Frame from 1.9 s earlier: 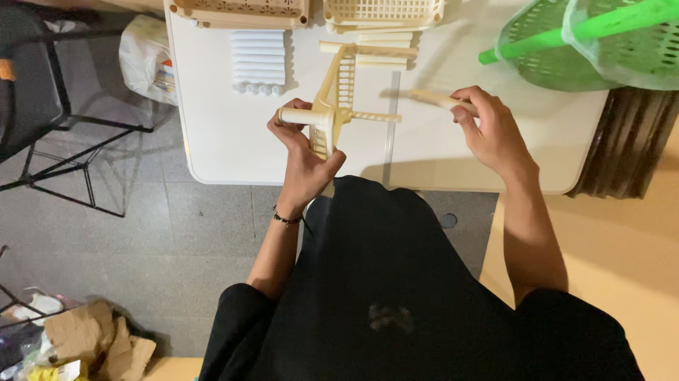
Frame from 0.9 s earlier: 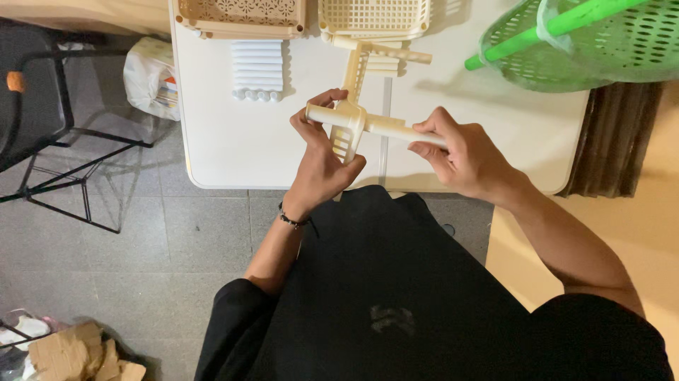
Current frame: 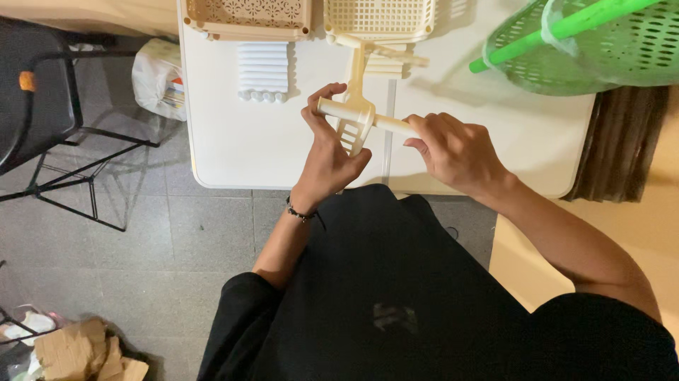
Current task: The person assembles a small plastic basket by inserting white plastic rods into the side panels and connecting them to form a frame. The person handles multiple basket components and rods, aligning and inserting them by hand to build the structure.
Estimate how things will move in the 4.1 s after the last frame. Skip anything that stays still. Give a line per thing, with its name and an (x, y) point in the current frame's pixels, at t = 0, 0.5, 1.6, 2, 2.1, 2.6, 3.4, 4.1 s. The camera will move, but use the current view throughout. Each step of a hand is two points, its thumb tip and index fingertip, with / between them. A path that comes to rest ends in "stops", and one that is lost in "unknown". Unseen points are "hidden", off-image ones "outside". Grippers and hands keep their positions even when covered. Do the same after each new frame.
cream perforated basket with legs: (355, 108) (358, 104) (352, 100) (362, 103) (361, 103) (364, 112) (375, 101) (316, 112)
cream plastic rod: (407, 129) (408, 132) (398, 129) (410, 147) (405, 136) (429, 94) (442, 63) (373, 39)
left hand: (364, 145)/(333, 93) (361, 147)/(347, 98) (357, 143)/(330, 93) (367, 153)/(336, 98) (365, 149)/(335, 94) (370, 159)/(318, 106) (365, 158)/(329, 116) (308, 129)/(263, 107)
right hand: (409, 145)/(416, 128) (406, 141)/(412, 129) (398, 140)/(396, 129) (408, 137)/(397, 160) (404, 141)/(402, 144) (420, 105)/(422, 101) (449, 66)/(434, 79) (437, 45)/(434, 43)

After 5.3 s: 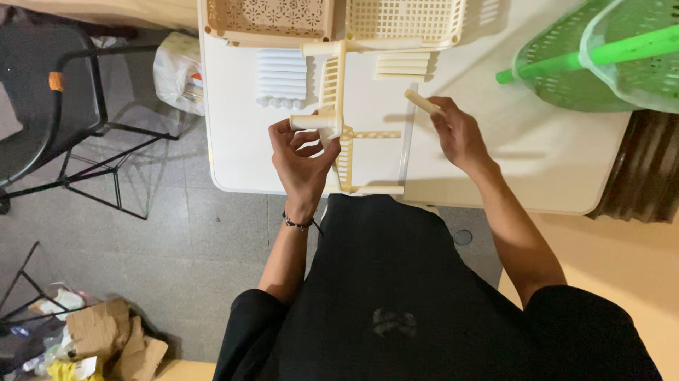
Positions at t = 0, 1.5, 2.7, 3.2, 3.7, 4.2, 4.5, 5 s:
cream perforated basket with legs: (336, 111) (389, 120) (392, 113) (366, 100) (387, 92) (403, 108) (392, 126) (393, 128)
cream plastic rod: (384, 45) (461, 91) (478, 86) (468, 32) (335, 11) (342, 48) (331, 94) (344, 98)
cream plastic rod: (426, 105) (436, 157) (436, 161) (423, 146) (312, 122) (333, 161) (334, 173) (343, 161)
left hand: (337, 138)/(300, 121) (383, 158)/(350, 122) (380, 147)/(343, 106) (355, 131)/(308, 105) (324, 126)/(301, 114) (294, 137)/(318, 125) (330, 141)/(329, 126) (340, 135)/(338, 126)
right hand: (432, 117)/(433, 105) (433, 165)/(435, 155) (427, 158)/(423, 164) (482, 130)/(448, 144) (460, 129)/(451, 110) (468, 126)/(463, 109) (444, 131)/(441, 121) (424, 119)/(422, 106)

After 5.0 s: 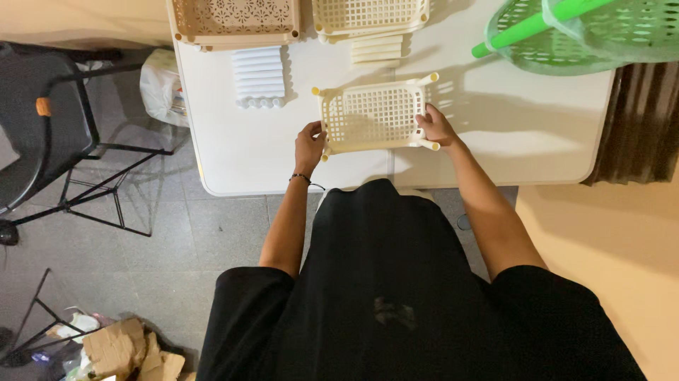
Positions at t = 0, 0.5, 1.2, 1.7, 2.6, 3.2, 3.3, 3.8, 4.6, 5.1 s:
cream perforated basket with legs: (373, 117) (365, 130) (365, 130) (365, 130) (365, 130) (356, 150) (356, 154) (342, 143) stops
cream perforated basket tray: (371, 14) (371, 14) outside (391, 30) (450, 162) (491, 148) (482, 146) (378, 213) (368, 219) (363, 214)
cream plastic rod: (318, 92) (313, 109) (313, 109) (313, 109) (313, 109) (320, 107) (322, 103) (310, 94) stops
cream plastic rod: (325, 155) (322, 169) (322, 169) (322, 169) (322, 169) (376, 166) (381, 169) (399, 188) (397, 196) (395, 197)
left hand: (324, 131)/(321, 123) (283, 62)/(285, 58) (326, 29)/(302, 13) (283, 61)/(304, 55) (338, 187)/(331, 159) (381, 174)/(379, 149) (386, 177)/(384, 148) (403, 195)/(402, 165) (408, 200)/(406, 169) (408, 199)/(407, 170)
right hand: (401, 105)/(398, 92) (428, 63)/(427, 54) (416, 19)/(420, 13) (454, 53)/(466, 41) (505, 119)/(501, 81) (491, 96)/(505, 36) (480, 93)/(489, 31) (402, 116)/(389, 53) (396, 122)/(383, 56) (395, 122)/(384, 54)

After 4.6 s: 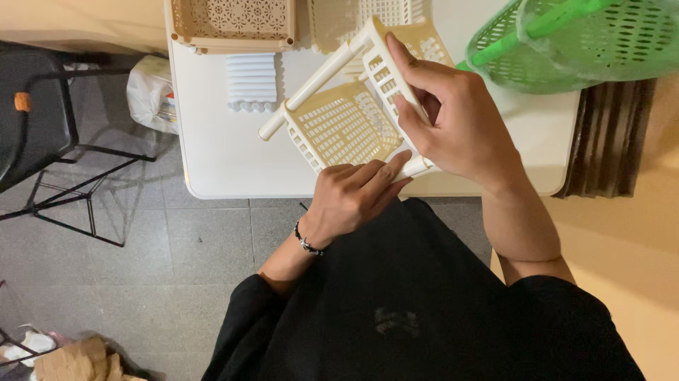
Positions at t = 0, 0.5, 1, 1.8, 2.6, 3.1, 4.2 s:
cream perforated basket with legs: (342, 129) (339, 128) (342, 134) (329, 128) (324, 123) (337, 113) (356, 132)
cream perforated basket tray: (403, 85) (400, 84) (398, 87) (392, 79) (385, 72) (406, 56) (384, 64)
cream plastic rod: (320, 75) (318, 74) (324, 79) (303, 68) (298, 65) (301, 66) hidden
cream plastic rod: (395, 173) (394, 173) (395, 172) (386, 156) (383, 144) (387, 129) (315, 48)
left hand: (404, 182)/(404, 149) (404, 180)/(405, 150) (403, 182)/(404, 152) (396, 167)/(391, 140) (392, 152)/(384, 126) (397, 135)/(386, 107) (353, 113)/(357, 130)
right hand: (397, 101)/(390, 35) (396, 101)/(391, 34) (395, 101)/(390, 36) (430, 134)/(433, 105) (445, 124)/(465, 95) (381, 161)/(374, 152) (480, 117)/(467, 107)

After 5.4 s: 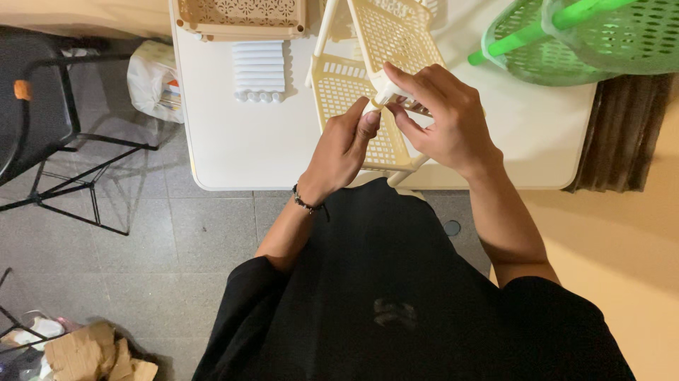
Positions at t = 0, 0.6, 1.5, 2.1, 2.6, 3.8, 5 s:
cream perforated basket with legs: (355, 114) (350, 112) (379, 132) (386, 134) (385, 135) (391, 134) (391, 132)
cream plastic rod: (325, 28) (329, 29) (346, 43) hidden hidden hidden hidden
left hand: (375, 111)/(375, 118) (378, 111)/(380, 103) (342, 89)/(349, 122) (320, 84)/(333, 122) (320, 89)/(331, 127) (332, 91)/(338, 133) (328, 86)/(336, 119)
right hand: (393, 108)/(386, 64) (391, 112)/(383, 69) (498, 70)/(475, 45) (442, 109)/(469, 78) (454, 120)/(470, 76) (448, 110)/(480, 84) (496, 80)/(441, 89)

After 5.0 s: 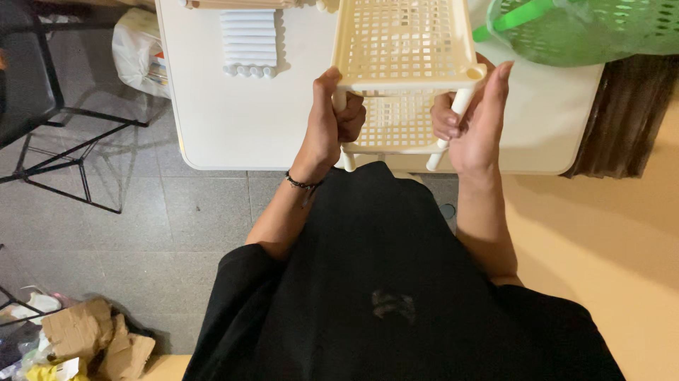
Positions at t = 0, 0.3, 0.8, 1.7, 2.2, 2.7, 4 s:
cream perforated basket with legs: (395, 123) (390, 121) (390, 123) (359, 97) (379, 133) (384, 134) (377, 130)
cream perforated basket tray: (405, 38) (400, 40) (402, 46) (444, 68) (440, 85) (447, 79) (440, 77)
cream plastic rod: hidden hidden hidden hidden hidden (348, 23) (362, 30)
cream plastic rod: hidden hidden hidden hidden (343, 51) (371, 95) (399, 116)
left hand: (328, 71)/(336, 106) (330, 68)/(332, 107) (338, 73)/(335, 109) (306, 9)/outside (351, 56)/(349, 57) (380, 105)/(369, 91) (405, 129)/(396, 108)
right hand: (510, 70)/(450, 77) (487, 60)/(444, 103) (481, 66)/(435, 85) (540, 88)/(486, 67) (529, 88)/(483, 81) (469, 137)/(503, 75) (434, 123)/(443, 83)

